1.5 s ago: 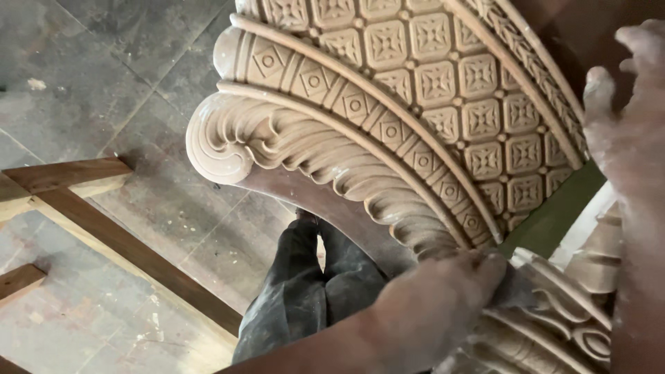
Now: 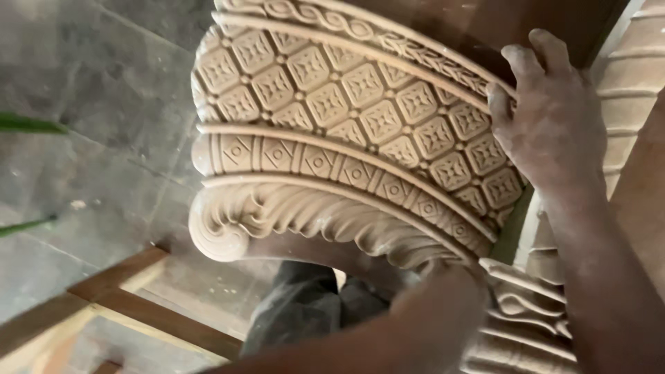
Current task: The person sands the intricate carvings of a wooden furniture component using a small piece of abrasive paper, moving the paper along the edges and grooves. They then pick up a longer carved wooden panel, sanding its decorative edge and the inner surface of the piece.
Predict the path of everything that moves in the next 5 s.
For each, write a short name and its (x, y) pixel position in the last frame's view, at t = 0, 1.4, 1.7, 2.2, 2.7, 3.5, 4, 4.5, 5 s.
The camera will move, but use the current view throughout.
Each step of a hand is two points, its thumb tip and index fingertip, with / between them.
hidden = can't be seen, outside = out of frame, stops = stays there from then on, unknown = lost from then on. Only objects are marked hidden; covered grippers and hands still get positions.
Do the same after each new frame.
folded grey sandpaper: (486, 296) (490, 312) (494, 302) (492, 332) (483, 259) (471, 257) (468, 243) (479, 253) (482, 262)
left hand: (469, 333)/(474, 298) (481, 324)/(465, 275) (482, 317)/(468, 265) (481, 338)/(465, 279) (498, 271)/(489, 244) (488, 282)/(471, 238) (471, 265)/(466, 236) (487, 289)/(484, 238) (492, 301)/(474, 248)
right hand: (496, 88)/(520, 55) (493, 84)/(517, 63) (497, 93)/(516, 75) (507, 100)/(522, 77) (488, 91)/(538, 20) (493, 84)/(559, 9) (483, 72)/(542, 0) (480, 77)/(521, 21) (479, 80)/(520, 22)

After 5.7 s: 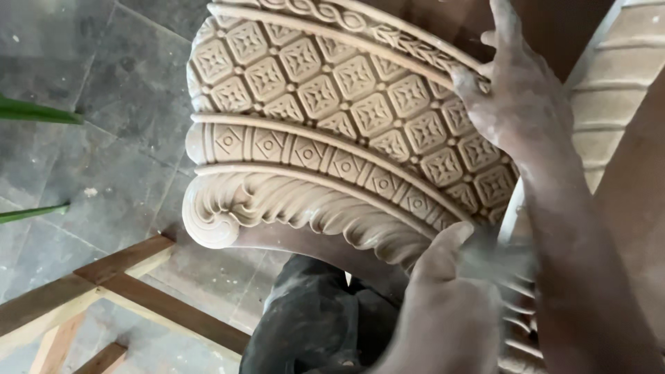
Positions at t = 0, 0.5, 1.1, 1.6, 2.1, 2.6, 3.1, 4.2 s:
folded grey sandpaper: (492, 260) (468, 252) (487, 242) (470, 238) (483, 251) (498, 265) (459, 277) (507, 285)
left hand: (442, 243)/(437, 214) (453, 322)/(462, 247) (464, 297)/(479, 224) (483, 314)/(485, 232) (456, 229)/(468, 174) (481, 318)/(506, 254) (441, 302)/(468, 258) (489, 316)/(503, 280)
right hand: (455, 70)/outside (451, 80)/outside (447, 83)/(482, 12) (450, 92)/(481, 26) (444, 88)/(476, 27) (449, 87)/(477, 27) (506, 58)/(516, 22) (618, 14)/outside

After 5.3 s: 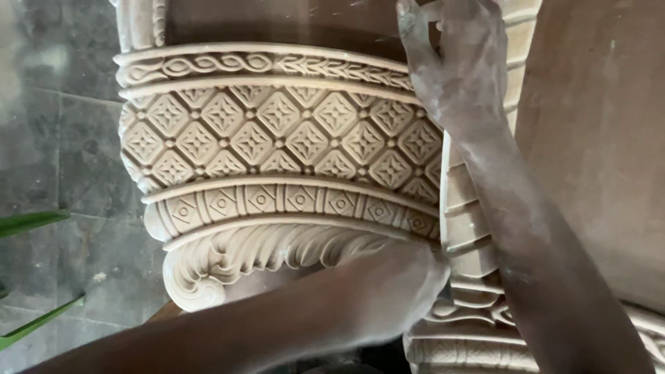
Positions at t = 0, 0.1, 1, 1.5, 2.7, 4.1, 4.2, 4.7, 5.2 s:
folded grey sandpaper: (443, 283) (439, 282) (423, 302) (373, 277) (377, 289) (179, 239) (176, 256) (278, 240) (307, 187)
long carved wooden lid panel: (592, 156) (592, 156) (592, 156) (592, 156) (592, 156) (592, 156) (592, 156) (592, 156) outside
left hand: (437, 304)/(439, 270) (444, 278)/(445, 247) (412, 310)/(424, 259) (386, 280)/(395, 254) (378, 296)/(395, 291) (155, 207)/(174, 212) (163, 229)/(182, 235) (287, 118)/(327, 132) outside
right hand: (442, 22)/outside (438, 20)/outside (416, 42)/(409, 24) (419, 27)/(400, 20) (407, 26)/outside (205, 268)/(249, 221) (186, 292)/(223, 227) (257, 236)/(317, 236) (296, 170)/(327, 194)

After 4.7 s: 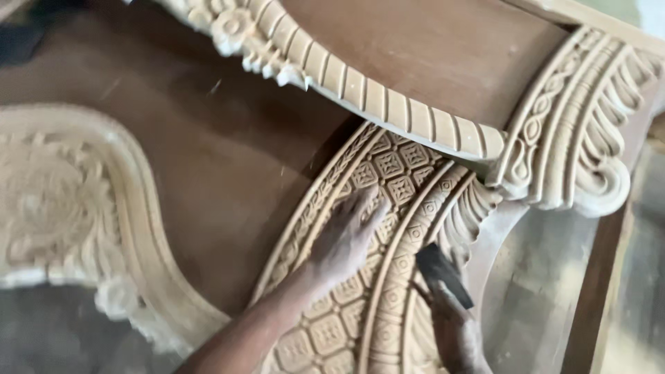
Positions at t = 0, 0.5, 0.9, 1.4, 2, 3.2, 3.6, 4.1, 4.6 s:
folded grey sandpaper: (444, 275) (411, 237) (567, 71) outside outside outside hidden hidden hidden
long carved wooden lid panel: (416, 57) (340, 14) outside outside outside outside outside outside outside
left hand: (358, 233)/(390, 199) (340, 84)/(365, 66) outside outside outside outside outside outside outside
right hand: (439, 284)/(447, 249) (396, 240)/(421, 225) (503, 103)/(528, 85) (630, 21)/outside outside outside outside outside outside

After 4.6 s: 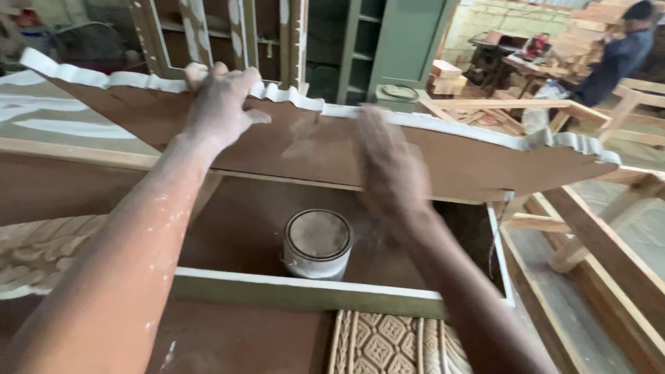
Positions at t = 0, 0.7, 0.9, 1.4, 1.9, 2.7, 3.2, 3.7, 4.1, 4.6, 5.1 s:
folded grey sandpaper: hidden (501, 149) hidden hidden hidden hidden (325, 109) hidden hidden hidden (339, 101)
long carved wooden lid panel: (332, 145) (327, 148) (329, 142) (326, 146) (325, 144) (327, 145) (323, 143) (326, 147) (321, 146) (322, 152) (313, 145)
right hand: (378, 163)/(367, 118) (476, 169)/(488, 120) (364, 154)/(356, 106) (402, 163)/(409, 118) (444, 162)/(458, 116) (348, 158)/(345, 109) (330, 148)/(326, 106) (373, 156)/(372, 110) (471, 171)/(494, 128) (370, 157)/(361, 103) (334, 144)/(324, 97)

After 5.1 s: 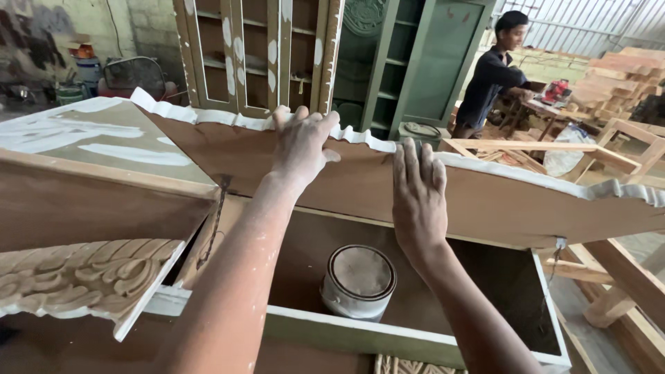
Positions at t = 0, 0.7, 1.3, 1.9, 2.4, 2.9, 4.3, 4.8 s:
folded grey sandpaper: (416, 149) (405, 140) (404, 149) (403, 158) (402, 137) (380, 185) (391, 125) (388, 142)
long carved wooden lid panel: (384, 187) (386, 185) (382, 182) (381, 179) (379, 179) (376, 180) (373, 179) (365, 174)
left hand: (339, 156)/(332, 127) (339, 151)/(334, 124) (327, 143)/(335, 121) (340, 152)/(336, 116) (338, 151)/(335, 120) (338, 153)/(332, 122) (334, 149)/(333, 123) (335, 143)/(334, 118)
right hand: (406, 187)/(402, 144) (397, 173)/(402, 151) (410, 150)/(416, 140) (406, 156)/(419, 148) (408, 138)/(416, 127) (405, 186)/(413, 178) (380, 160)/(378, 120) (382, 184)/(384, 128)

